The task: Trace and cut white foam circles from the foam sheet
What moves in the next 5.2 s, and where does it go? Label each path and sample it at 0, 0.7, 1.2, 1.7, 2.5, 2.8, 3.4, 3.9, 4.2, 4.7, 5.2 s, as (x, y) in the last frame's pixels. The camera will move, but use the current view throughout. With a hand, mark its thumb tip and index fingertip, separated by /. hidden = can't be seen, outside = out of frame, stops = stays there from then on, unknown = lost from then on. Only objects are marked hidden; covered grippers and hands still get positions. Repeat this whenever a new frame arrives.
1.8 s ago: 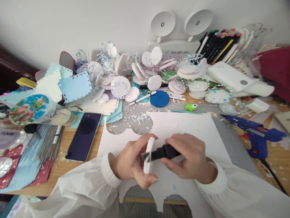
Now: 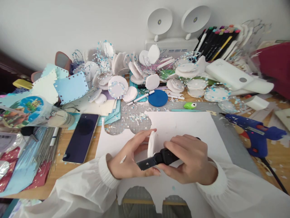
white foam disc: (152, 147) (151, 150) (153, 149) (149, 148) (149, 147) (149, 146) (150, 149) (148, 150) (149, 148) (149, 154) (151, 148)
black utility knife: (167, 156) (179, 138) (176, 173) (172, 152) (171, 149) (173, 146) (169, 154) (172, 147) (171, 144) (173, 141) (171, 156)
left hand: (158, 178)/(158, 131) (156, 179)/(155, 128) (158, 172)/(158, 132) (147, 166)/(153, 131) (145, 164)/(153, 129) (146, 163)/(153, 127) (146, 170)/(157, 132) (146, 167)/(156, 130) (146, 165)/(155, 129) (146, 170)/(157, 133) (154, 168)/(154, 128)
right hand: (158, 162)/(166, 151) (169, 140)/(173, 135) (170, 153)/(163, 150) (165, 157)/(168, 146) (161, 155)/(171, 147) (163, 151)/(172, 144) (162, 162)/(169, 150) (163, 153)/(170, 146) (162, 151)/(170, 143) (165, 144)/(172, 141) (159, 161)/(164, 144)

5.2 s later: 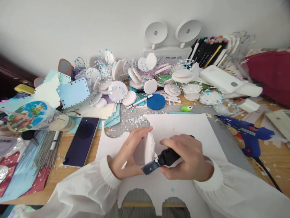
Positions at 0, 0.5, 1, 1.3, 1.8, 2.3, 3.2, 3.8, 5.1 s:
white foam disc: (150, 149) (146, 147) (142, 148) (142, 144) (153, 152) (153, 151) (153, 154) (154, 151) (154, 149)
black utility knife: (169, 157) (173, 145) (171, 143) (173, 139) (169, 153) (166, 157) (177, 143) (165, 156) (168, 155)
left hand: (153, 169)/(153, 130) (142, 161)/(148, 126) (135, 145)/(150, 129) (135, 149)/(146, 124) (151, 179)/(159, 135) (154, 177)/(158, 133) (152, 183)/(158, 135) (152, 180)/(159, 138) (154, 175)/(159, 134)
right hand: (157, 161)/(162, 145) (165, 148)/(166, 142) (165, 147)/(162, 137) (166, 142)/(166, 123) (160, 159)/(161, 148) (161, 164)/(161, 154) (168, 145)/(170, 135) (161, 162)/(159, 150) (162, 162)/(161, 148)

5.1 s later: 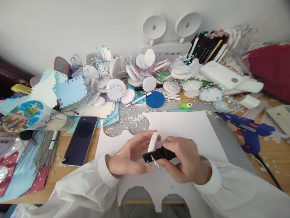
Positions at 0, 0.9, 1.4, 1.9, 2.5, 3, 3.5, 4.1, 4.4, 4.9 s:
white foam disc: (153, 147) (152, 146) (151, 146) (151, 148) (146, 148) (147, 151) (150, 152) (152, 150) (149, 150) (139, 146)
black utility knife: (167, 153) (167, 150) (169, 145) (170, 145) (183, 132) (175, 143) (174, 148) (169, 151) (170, 145) (186, 128)
left hand: (152, 173)/(158, 132) (150, 173)/(159, 133) (152, 174)/(156, 131) (152, 174)/(155, 131) (147, 173)/(151, 127) (143, 172)/(153, 129) (147, 160)/(155, 128) (150, 179)/(157, 136) (149, 178)/(156, 134) (131, 147)/(147, 125)
right hand: (161, 160)/(160, 147) (160, 156)/(159, 145) (161, 150)/(162, 142) (163, 150)/(161, 140) (174, 134)/(178, 126) (166, 146)/(168, 136) (167, 155)/(168, 142) (164, 159)/(162, 146) (164, 151)/(163, 140) (175, 127)/(180, 121)

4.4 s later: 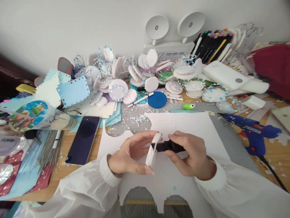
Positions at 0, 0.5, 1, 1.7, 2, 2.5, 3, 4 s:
white foam disc: (153, 151) (145, 147) (131, 184) hidden hidden (147, 138) (137, 126) (137, 126)
black utility knife: (173, 146) (190, 129) (190, 130) (272, 191) (275, 191) (222, 179) (231, 157) (247, 159)
large white foam sheet with cutouts: (169, 167) (169, 167) (169, 167) (169, 199) (171, 206) (170, 196) (168, 187) (168, 182)
left hand: (151, 179)/(159, 135) (134, 148)/(150, 126) (139, 148)/(142, 136) (117, 163)/(120, 147) (117, 172)/(116, 169) (140, 128)/(136, 118) (140, 149)/(143, 136) (133, 204)/(145, 153)
right hand: (167, 151)/(166, 140) (178, 128)/(182, 121) (174, 124)/(178, 118) (220, 149)/(225, 147) (218, 150)/(222, 152) (193, 142)/(190, 131) (211, 147)/(208, 134) (177, 159)/(177, 137)

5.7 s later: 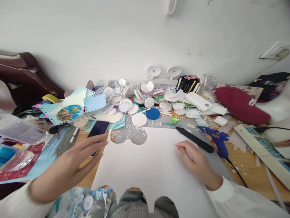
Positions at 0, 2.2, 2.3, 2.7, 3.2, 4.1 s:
white marker pen: (142, 111) hidden (230, 149) (175, 133) (166, 132) (168, 130)
left hand: (110, 149)/(120, 139) (141, 168)/(126, 185) (153, 195)/(136, 194) (163, 217)/(153, 210) (172, 203)/(165, 200) (172, 203)/(168, 203)

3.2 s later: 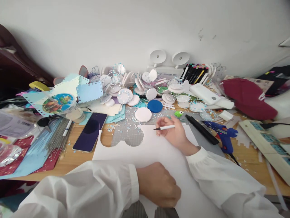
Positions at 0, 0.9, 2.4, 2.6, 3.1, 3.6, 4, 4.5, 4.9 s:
white marker pen: (169, 127) (171, 124) (170, 126) (169, 127) (166, 130) (163, 132) (163, 133) (164, 133) (166, 132)
right hand: (170, 114)/(160, 122) (160, 120)/(168, 126) (160, 121)/(168, 127) (160, 122)/(168, 127) (157, 124)/(164, 129) (153, 127)/(161, 132) (153, 129)/(161, 133) (155, 132)/(162, 134) (158, 133)/(165, 133)

